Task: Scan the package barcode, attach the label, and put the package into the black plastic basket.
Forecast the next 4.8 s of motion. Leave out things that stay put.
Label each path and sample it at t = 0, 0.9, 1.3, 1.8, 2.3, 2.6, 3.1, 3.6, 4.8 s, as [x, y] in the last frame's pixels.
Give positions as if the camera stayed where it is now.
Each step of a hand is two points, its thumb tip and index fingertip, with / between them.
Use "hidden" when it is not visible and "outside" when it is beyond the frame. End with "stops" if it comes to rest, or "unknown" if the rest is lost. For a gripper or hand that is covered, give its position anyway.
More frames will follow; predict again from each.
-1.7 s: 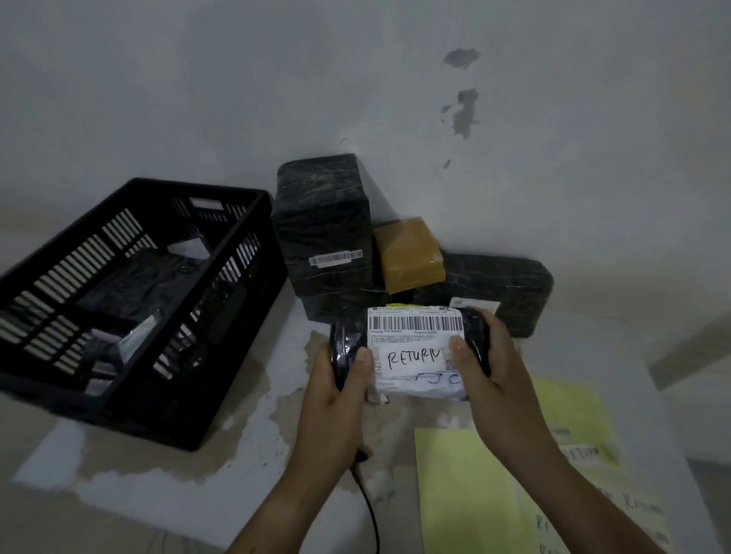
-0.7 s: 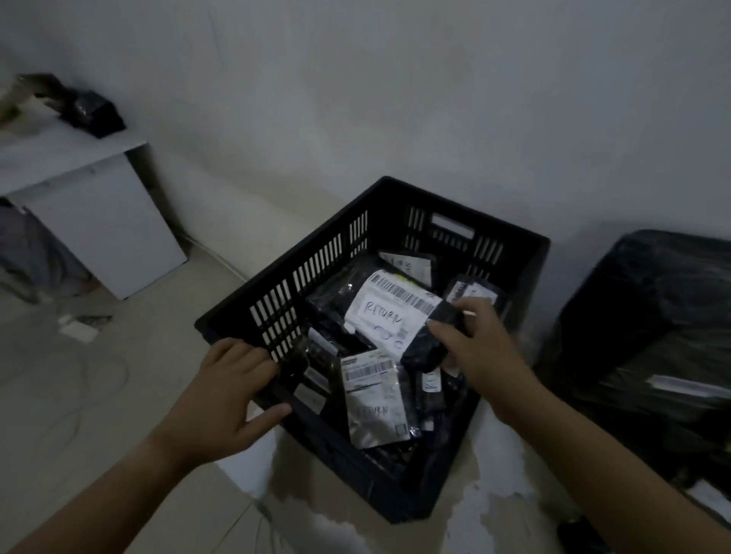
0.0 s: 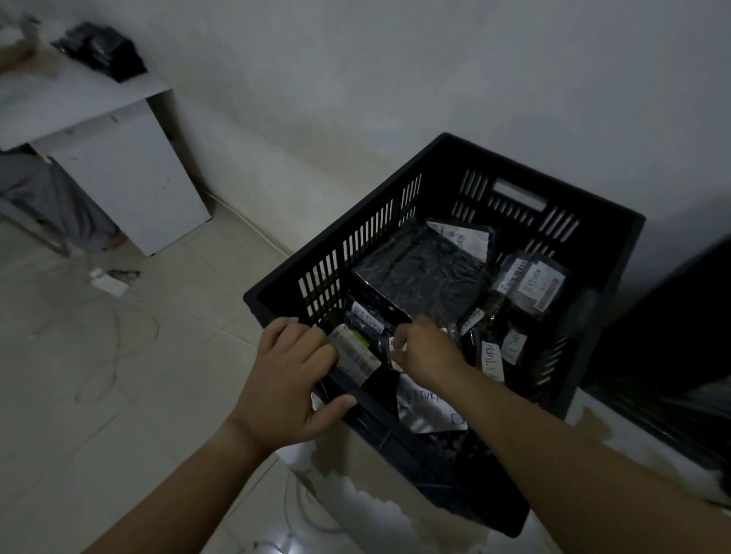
black rounded package with large shipping label: [360, 353] [346, 360] stops
small square olive package: hidden [714, 527] [714, 527] [714, 527] [728, 542] outside outside [607, 510] hidden
left hand: [352, 382]/[321, 369] [541, 467]/[527, 454] outside outside/[584, 543] outside/[571, 552] outside/[582, 552] outside [611, 544]/[621, 528] unknown
right hand: [389, 350]/[395, 348] [613, 493]/[599, 417] outside outside outside outside outside outside unknown

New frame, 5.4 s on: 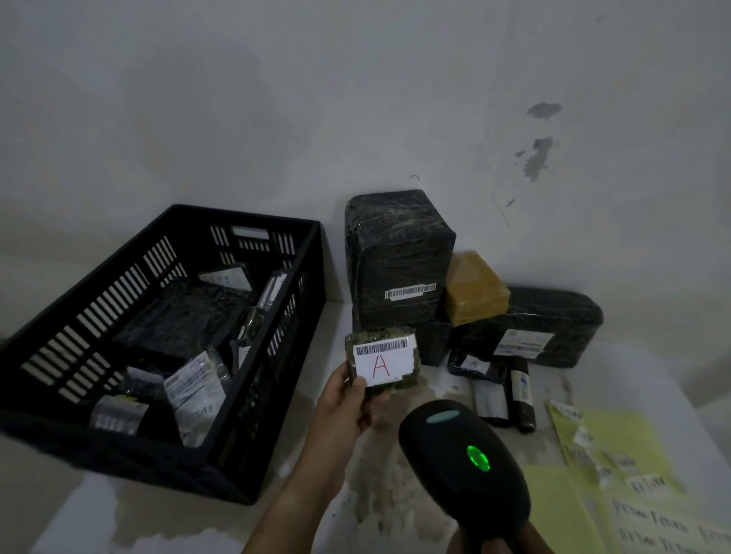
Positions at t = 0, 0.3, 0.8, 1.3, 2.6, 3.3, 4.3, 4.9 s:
small square olive package: hidden hidden hidden hidden [401, 450] [541, 492] [603, 496] [627, 470]
white RETURN label: hidden hidden hidden hidden hidden hidden [697, 473] outside

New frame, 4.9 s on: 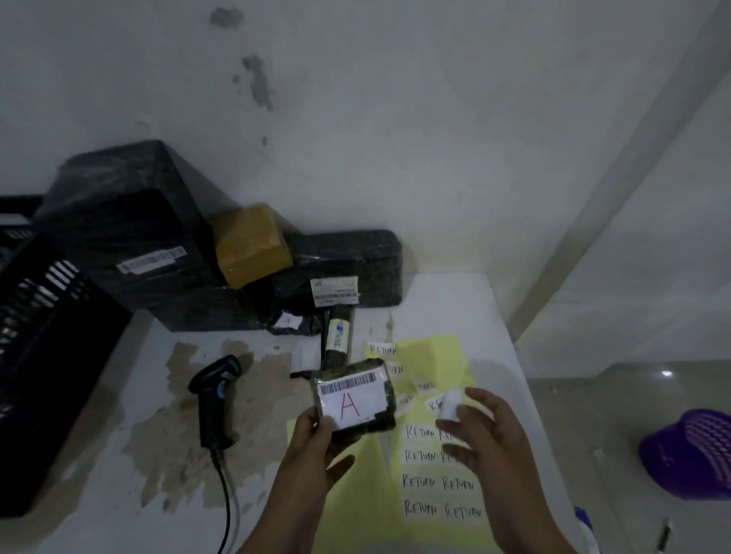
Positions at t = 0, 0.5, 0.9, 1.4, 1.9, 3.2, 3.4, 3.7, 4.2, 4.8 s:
small square olive package: [353, 400] [330, 335] [305, 333] [294, 329] [285, 329] [316, 360] [313, 370] [290, 377] [194, 377] outside
white RETURN label: [450, 406] [393, 357] [340, 339] [312, 331] [309, 332] [318, 374] [315, 383] [292, 390] [196, 390] outside
left hand: [328, 414]/[339, 402] [309, 351]/[312, 338] [299, 350]/[290, 334] [289, 346]/[281, 322] [278, 341]/[279, 323] [287, 358]/[307, 342] [287, 364]/[309, 354] [261, 376]/[292, 372] [152, 384]/[205, 376] outside
right hand: [463, 409]/[462, 393] [384, 370]/[384, 354] [334, 346]/[330, 336] [311, 350]/[318, 320] [300, 363]/[312, 311] [320, 350]/[326, 325] [336, 349]/[325, 344] [298, 367]/[305, 364] [231, 364]/[212, 348] [34, 336]/[24, 326]

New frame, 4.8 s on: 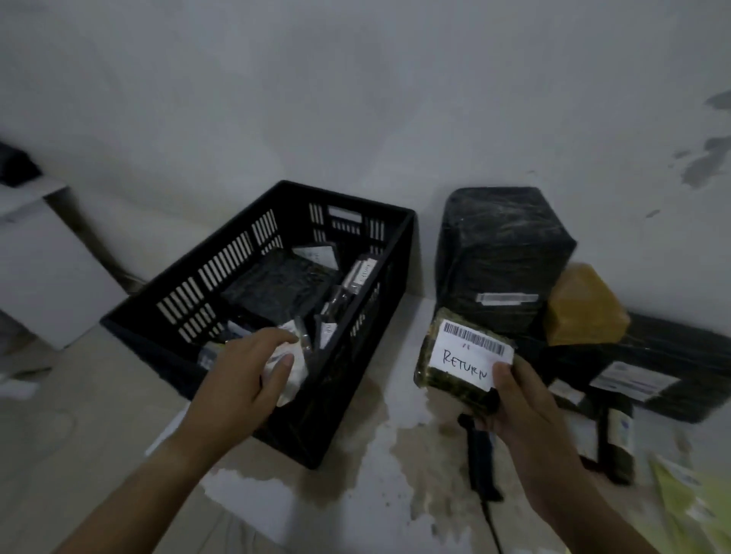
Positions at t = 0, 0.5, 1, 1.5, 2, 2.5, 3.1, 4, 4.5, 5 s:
small square olive package: [466, 359] [332, 269] [290, 337] [276, 357] [272, 352] stops
slim black rectangular package: [567, 393] [567, 393] [567, 393] [567, 393] [567, 393] [567, 393] [567, 393] [560, 409] [467, 428] [422, 391]
black handheld barcode scanner: [480, 455] [480, 455] [480, 455] [480, 455] [480, 455] [480, 455] [480, 455] [480, 455] [480, 455] [476, 429]
white RETURN label: [464, 366] [327, 279] [291, 339] [278, 362] [272, 359] stops
left hand: [293, 352]/[299, 339] [238, 361]/[245, 334] [232, 360]/[228, 345] [230, 358]/[224, 348] [217, 362]/[217, 346] [413, 429]/[427, 396] [455, 492]/[420, 449] [476, 484]/[447, 451] [456, 426]/[448, 410] [412, 400]/[405, 383]
right hand: [497, 363]/[482, 348] [345, 264]/[338, 246] [288, 316]/[289, 308] [277, 357]/[281, 315] [276, 338]/[275, 299] [503, 484]/[503, 427] [623, 437]/[618, 412] [585, 445]/[586, 412] [493, 466]/[498, 421] [464, 463]/[496, 436]

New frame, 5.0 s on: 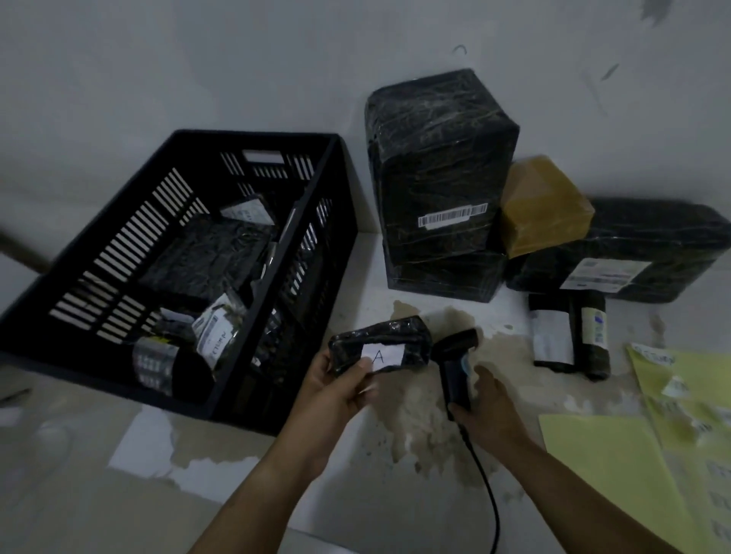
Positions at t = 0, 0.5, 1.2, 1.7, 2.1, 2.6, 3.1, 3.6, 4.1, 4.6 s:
slim black rectangular package: [380, 350] [369, 360] [392, 340] [397, 339] [398, 335] [397, 331] [396, 328] [405, 343] [411, 369] [437, 402]
black handheld barcode scanner: [455, 368] [462, 385] [545, 446] [515, 465] [487, 471] [478, 477] [468, 473] [464, 375] [446, 388] [433, 379]
left hand: [368, 364]/[361, 345] [348, 355]/[346, 343] [368, 332]/[385, 344] [354, 325]/[388, 344] [355, 325]/[389, 343] [355, 323]/[383, 338] [352, 320]/[385, 334] [385, 351]/[388, 346] [388, 387]/[387, 362] [416, 421]/[417, 393]
right hand: [446, 406]/[477, 370] [450, 408]/[462, 368] [557, 537]/[513, 433] [486, 503]/[469, 466] [447, 501]/[451, 469] [448, 512]/[443, 480] [433, 517]/[432, 482] [450, 409]/[467, 376] [436, 407]/[456, 378] [466, 472]/[490, 411]

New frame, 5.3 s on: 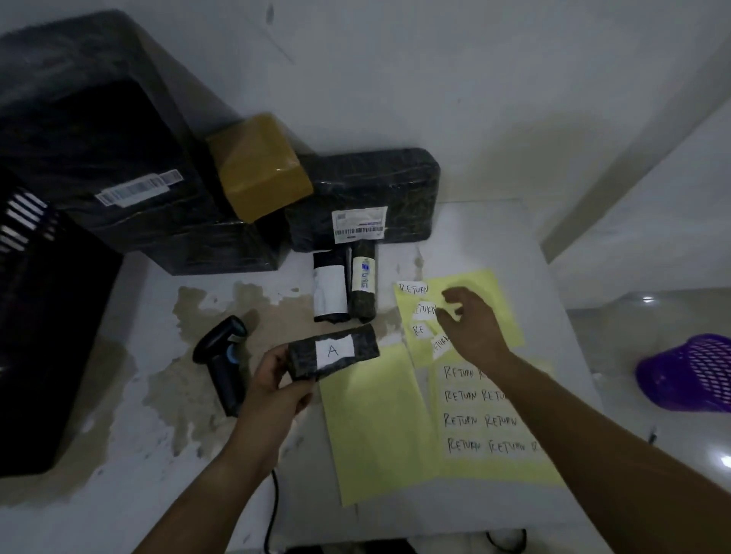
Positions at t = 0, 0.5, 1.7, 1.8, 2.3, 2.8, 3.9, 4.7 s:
slim black rectangular package: [332, 351] [345, 327] [283, 324] [268, 330] [196, 350] [201, 333] [139, 297] outside
white RETURN label: [412, 288] [414, 287] [305, 342] [257, 356] [169, 362] [169, 345] [110, 301] outside
left hand: [312, 378]/[308, 348] [328, 359]/[322, 328] [263, 339]/[253, 319] [238, 329]/[238, 324] [134, 346]/[179, 325] [182, 313]/[185, 311] outside outside
right hand: [438, 311]/[443, 295] [428, 283]/[428, 281] [336, 325]/[347, 334] [293, 333]/[307, 343] [219, 338]/[237, 339] [190, 325]/[224, 272] [198, 279]/[183, 250] outside

